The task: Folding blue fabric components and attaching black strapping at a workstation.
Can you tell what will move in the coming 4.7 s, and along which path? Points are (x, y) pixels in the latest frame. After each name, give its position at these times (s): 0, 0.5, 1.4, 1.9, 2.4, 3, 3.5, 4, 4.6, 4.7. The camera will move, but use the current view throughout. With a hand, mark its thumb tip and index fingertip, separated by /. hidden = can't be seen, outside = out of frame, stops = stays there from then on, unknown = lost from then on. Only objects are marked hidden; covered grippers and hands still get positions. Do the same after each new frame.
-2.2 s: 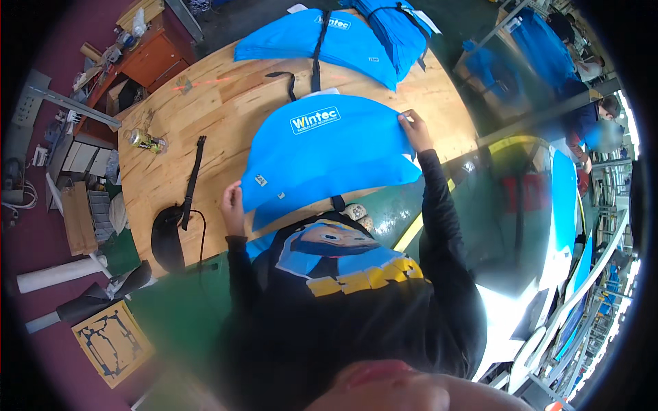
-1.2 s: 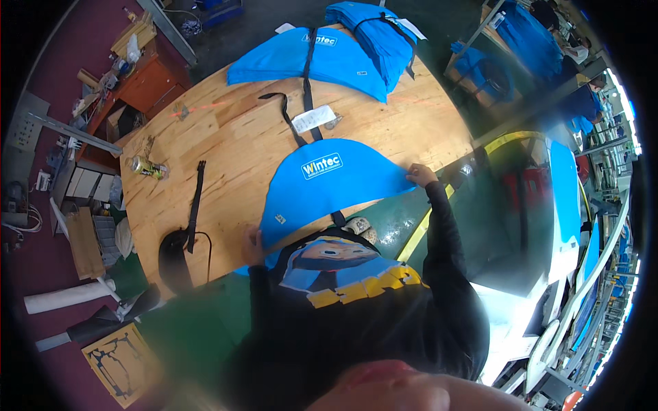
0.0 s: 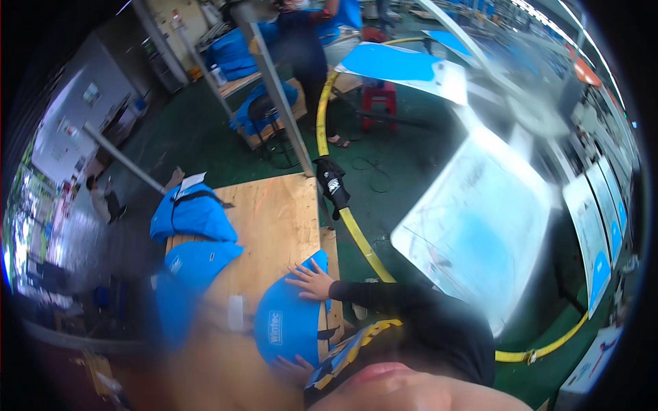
blue Wintec fabric panel: (599, 277) (599, 277) (537, 270) (523, 263) (450, 306) outside (340, 377) (342, 398) (335, 370) (334, 369)
left hand: (294, 356)/(275, 356) (332, 249)/(318, 233) (457, 267)/(463, 254) (471, 264)/(469, 261) (375, 308)/(375, 301) outside outside outside outside outside
right hand: (300, 295)/(288, 279) (428, 269)/(436, 249) (521, 302)/(529, 297) (509, 268)/(513, 266) (443, 267)/(441, 267) (315, 294)/(315, 294) (323, 295)/(323, 288) (303, 309)/(301, 305) (336, 296)/(330, 288) (343, 290)/(336, 283)

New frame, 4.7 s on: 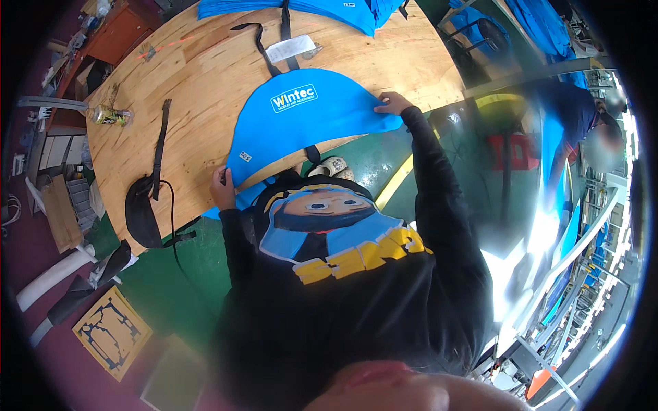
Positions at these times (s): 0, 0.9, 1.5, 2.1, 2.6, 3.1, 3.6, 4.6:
tied bundle of blue Wintec panels: (288, 6) outside (309, 10) (303, 18) (294, 16) (294, 13) outside outside
black fabric strap: (286, 18) (289, 14) (300, 8) (302, 9) outside (291, 1) outside outside
left hand: (228, 169)/(226, 169) outside outside outside outside outside outside outside
right hand: (374, 110)/(377, 102) (297, 76)/(303, 70) (344, 10)/(345, 14) (339, 25)/(343, 14) (332, 21)/(335, 21) (342, 37)/(344, 39) outside outside

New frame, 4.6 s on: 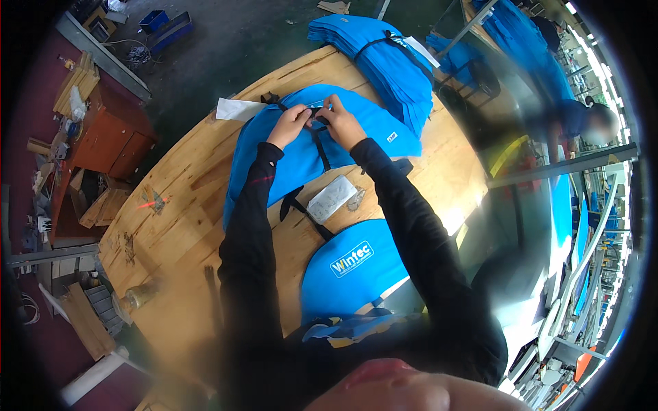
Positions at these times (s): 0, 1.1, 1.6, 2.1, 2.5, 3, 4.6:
blue Wintec fabric panel: hidden hidden hidden hidden (474, 359) (454, 352) (337, 226)
black fabric strap: (314, 120) (310, 120) (301, 123) (299, 145) (315, 154) stops
left hand: (310, 111)/(312, 117) (304, 108)/(305, 113) (296, 101)/(294, 108) (251, 100)/(248, 102) (442, 222)/(450, 214) (452, 310)/(459, 306) (274, 304)/(272, 296)
right hand: (321, 116)/(317, 112) (316, 123)/(312, 115) (309, 127)/(308, 121) (332, 178)/(326, 172) (421, 270)/(429, 260) (422, 386)/(424, 389) (399, 173)/(400, 168)

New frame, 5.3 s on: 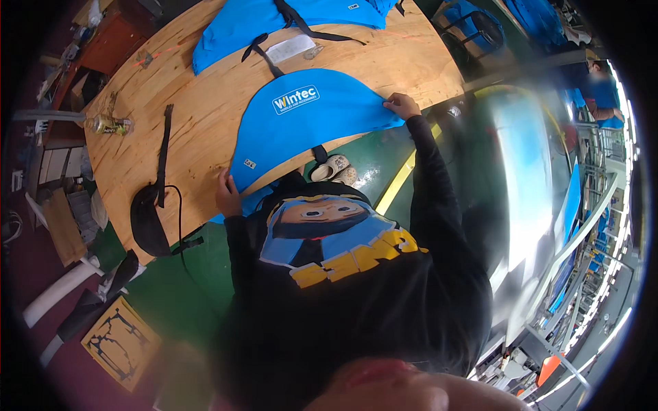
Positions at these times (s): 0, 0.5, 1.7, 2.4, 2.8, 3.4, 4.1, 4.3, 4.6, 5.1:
blue Wintec fabric panel: (305, 118) (289, 118) (289, 118) (289, 118) (289, 118) hidden hidden hidden hidden hidden
blue Wintec fabric panel: (411, 406) (411, 406) (418, 285) (405, 213) (309, 134) (314, 115) (308, 114) stops
black fabric strap: (298, 23) (298, 23) (298, 23) (298, 23) (298, 23) (298, 23) (298, 23) (298, 23) (298, 23) (287, 7)
left hand: (230, 177)/(226, 171) (289, 122)/(292, 111) (433, 242)/(436, 239) (329, 174)/(336, 167) (199, 179)/(201, 169) (239, 176)/(235, 168) (231, 125)/(221, 117) (242, 46)/(234, 37) (237, 32)/(232, 20) (205, 52)/(204, 55)
right hand: (382, 104)/(387, 101) (426, 150)/(432, 152) (424, 334)/(423, 336) (482, 209)/(478, 207) (411, 63)/(405, 62) (392, 97)/(395, 95) (381, 57)/(384, 52) (320, 14)/(321, 6) outside outside

